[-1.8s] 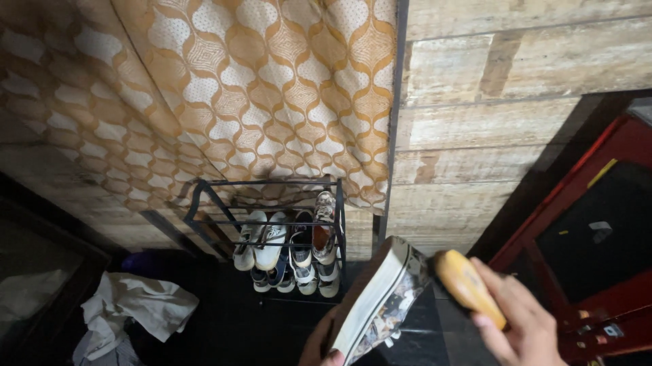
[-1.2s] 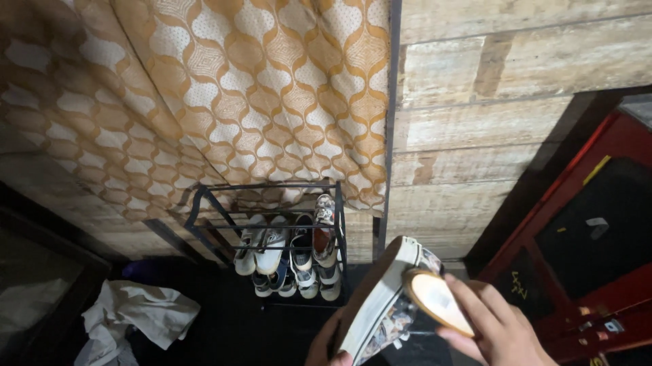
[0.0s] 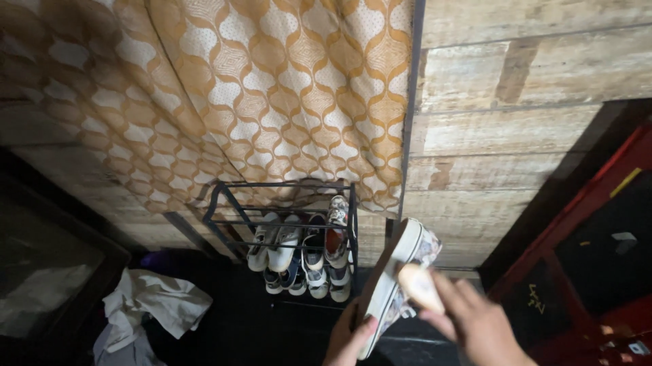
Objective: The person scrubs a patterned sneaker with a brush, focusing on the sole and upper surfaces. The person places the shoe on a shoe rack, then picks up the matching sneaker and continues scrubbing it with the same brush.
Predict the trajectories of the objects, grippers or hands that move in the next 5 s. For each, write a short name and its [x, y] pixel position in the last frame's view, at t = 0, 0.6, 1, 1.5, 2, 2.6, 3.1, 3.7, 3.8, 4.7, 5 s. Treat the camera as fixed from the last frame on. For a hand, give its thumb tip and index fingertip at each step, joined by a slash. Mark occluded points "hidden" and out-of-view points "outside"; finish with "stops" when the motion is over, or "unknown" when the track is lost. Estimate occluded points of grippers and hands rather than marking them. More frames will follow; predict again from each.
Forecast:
patterned sneaker with orange lining: [397, 280] [397, 273] [400, 282] [410, 295] [407, 285] [446, 314] outside outside outside outside outside
wooden shoe brush: [420, 288] [422, 281] [450, 270] [460, 286] [443, 299] [480, 350] outside outside outside outside outside
left hand: [374, 319]/[362, 298] [375, 305]/[372, 288] [380, 315]/[361, 293] [395, 332]/[368, 304] [399, 328]/[367, 304] [412, 343]/[406, 305] outside outside outside outside outside
right hand: [425, 318]/[433, 271] [425, 310]/[436, 266] [450, 298]/[468, 258] [459, 311]/[475, 273] [444, 322]/[453, 285] outside/[504, 353] outside outside outside outside outside

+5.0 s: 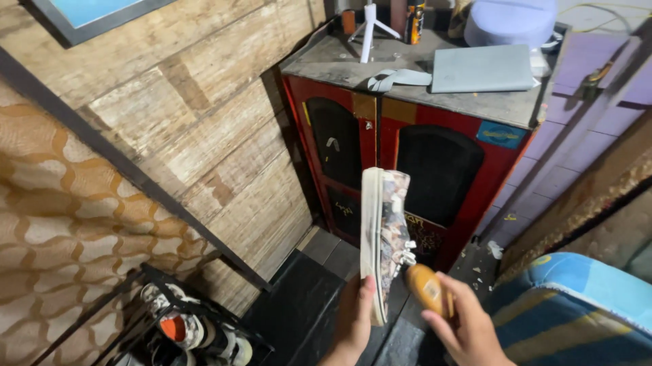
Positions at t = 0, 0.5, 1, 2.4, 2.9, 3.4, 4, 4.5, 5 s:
patterned sneaker with orange lining: [386, 242] [380, 234] [388, 254] [372, 290] [369, 293] [364, 292] [368, 298] [372, 306] [364, 304]
wooden shoe brush: [429, 291] [422, 305] [456, 307] [440, 327] [447, 339] [455, 354] [454, 345] [451, 325] outside
left hand: [367, 281]/[378, 284] [377, 279]/[385, 254] [428, 320]/[409, 262] [346, 289]/[372, 256] [336, 299]/[365, 255] [333, 303]/[360, 255] [339, 307]/[365, 261] [342, 321]/[364, 263] [331, 317]/[359, 267]
right hand: [427, 316]/[441, 276] [419, 331]/[432, 298] [455, 330]/[461, 283] [443, 356]/[445, 299] outside/[449, 310] outside/[458, 326] outside/[461, 322] [457, 359]/[464, 308] outside/[458, 348]

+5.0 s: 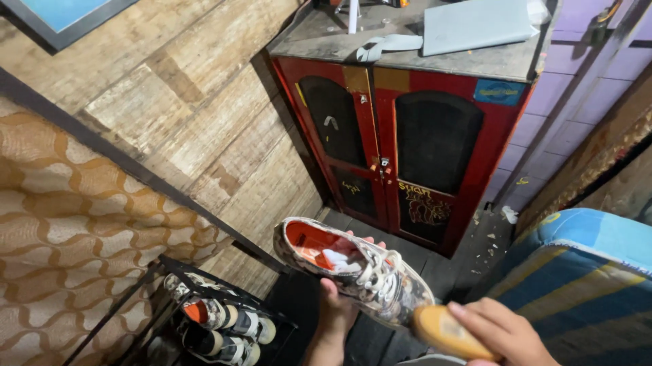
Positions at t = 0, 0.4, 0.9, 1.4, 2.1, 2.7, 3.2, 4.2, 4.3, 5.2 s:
patterned sneaker with orange lining: [357, 271] [353, 273] [352, 270] [366, 268] [391, 253] [398, 239] [398, 242] [401, 258] [406, 259] [410, 264]
wooden shoe brush: [451, 332] [455, 281] [446, 277] [440, 274] [449, 274] [450, 278] [448, 289] [450, 278] [461, 272] [442, 314]
left hand: [323, 286]/[351, 238] [321, 284]/[346, 237] [323, 288]/[346, 230] [337, 283]/[367, 252] [402, 281]/[368, 227] [399, 242]/[390, 248] [423, 284]/[385, 252] [391, 267]/[389, 268] [389, 268]/[389, 271] [388, 284]/[391, 281]
right hand: [471, 363]/[453, 305] [463, 307]/[460, 259] [454, 304]/[456, 254] [435, 290]/[433, 256] [427, 291]/[440, 255] [422, 291]/[444, 254] [416, 307]/[444, 264] [446, 300]/[450, 256] [456, 294]/[462, 246] [443, 334]/[436, 290]

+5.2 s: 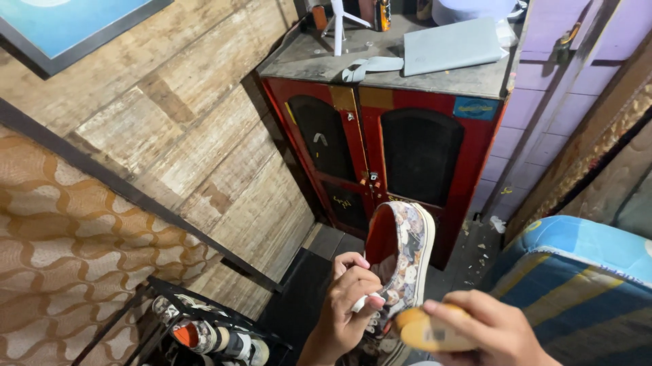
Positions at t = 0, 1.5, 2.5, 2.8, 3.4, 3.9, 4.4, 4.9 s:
patterned sneaker with orange lining: [399, 280] [400, 290] [398, 292] [396, 292] [395, 295] [390, 293] [392, 281] [389, 279]
wooden shoe brush: [434, 329] [467, 295] [448, 278] [453, 293] [457, 260] [461, 261] [457, 261] [446, 262]
left hand: [379, 301]/[382, 298] [379, 297]/[386, 299] [375, 301]/[385, 299] [374, 299]/[384, 298] [374, 296]/[382, 294] [369, 296]/[373, 301] [370, 285]/[366, 284] [372, 288]/[365, 288]
right hand: [435, 351]/[427, 306] [457, 317]/[478, 267] [439, 306]/[457, 258] [447, 321]/[465, 272] [460, 275]/[461, 239] [486, 255]/[446, 229] [483, 258]/[453, 246] [465, 271]/[449, 240]

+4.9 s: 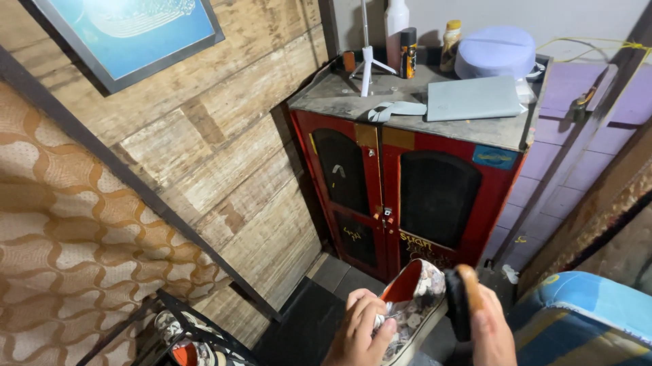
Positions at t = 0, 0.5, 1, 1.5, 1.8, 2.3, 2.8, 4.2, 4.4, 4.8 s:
patterned sneaker with orange lining: [407, 313] [399, 310] [394, 318] [396, 320] [402, 315] [403, 314] [406, 315] [410, 329] stops
wooden shoe brush: [464, 302] [442, 284] [438, 288] [448, 296] [431, 327] [442, 317] [451, 317] [472, 290] [466, 299] [460, 302]
left hand: [390, 320]/[383, 320] [386, 321]/[380, 323] [382, 334]/[378, 335] [377, 339]/[374, 341] [381, 340]/[374, 335] [385, 334]/[380, 336] [382, 338]/[374, 339] [394, 352]/[391, 353] [396, 352]/[391, 354] [389, 349]/[387, 348]
right hand: [483, 313]/[466, 280] [437, 305]/[452, 266] [432, 306]/[449, 269] [437, 312]/[458, 275] [422, 345]/[439, 305] [433, 333]/[451, 298] [435, 334]/[461, 296] [478, 289]/[469, 274] [479, 280]/[457, 273] [464, 287]/[448, 273]

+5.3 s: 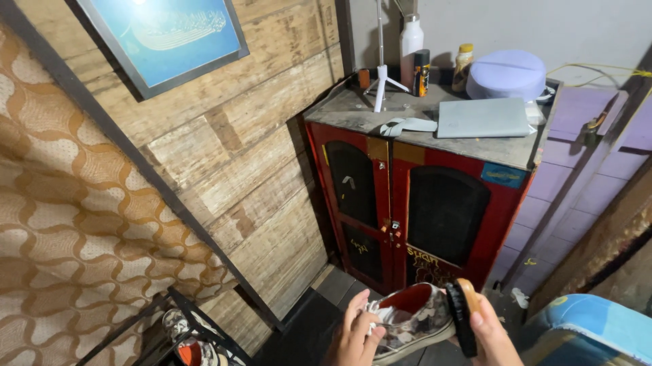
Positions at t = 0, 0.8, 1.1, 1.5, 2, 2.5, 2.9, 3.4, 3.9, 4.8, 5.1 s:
patterned sneaker with orange lining: [402, 323] [384, 329] [381, 332] [376, 337] [377, 333] [384, 338] [385, 336] [386, 336] [381, 334] [378, 338] [375, 335]
wooden shoe brush: [465, 316] [441, 332] [452, 316] [457, 309] [467, 314] [466, 318] [468, 321] [480, 316] [473, 320] [465, 325] [470, 322]
left hand: [381, 329]/[379, 327] [382, 331]/[368, 331] [385, 344]/[368, 338] [376, 349]/[362, 341] [369, 345]/[356, 338] [378, 355]/[360, 345] [379, 351]/[361, 345] [380, 350]/[363, 343] [370, 349]/[354, 341] [371, 354]/[355, 346] [366, 351]/[352, 344]
right hand: [472, 307]/[454, 289] [426, 352]/[447, 312] [437, 329]/[455, 297] [446, 317]/[459, 296] [458, 323]/[466, 301] [459, 327]/[465, 300] [463, 329]/[466, 301] [485, 323]/[481, 300] [466, 326]/[470, 306] [456, 336]/[462, 305] [463, 327]/[467, 307]

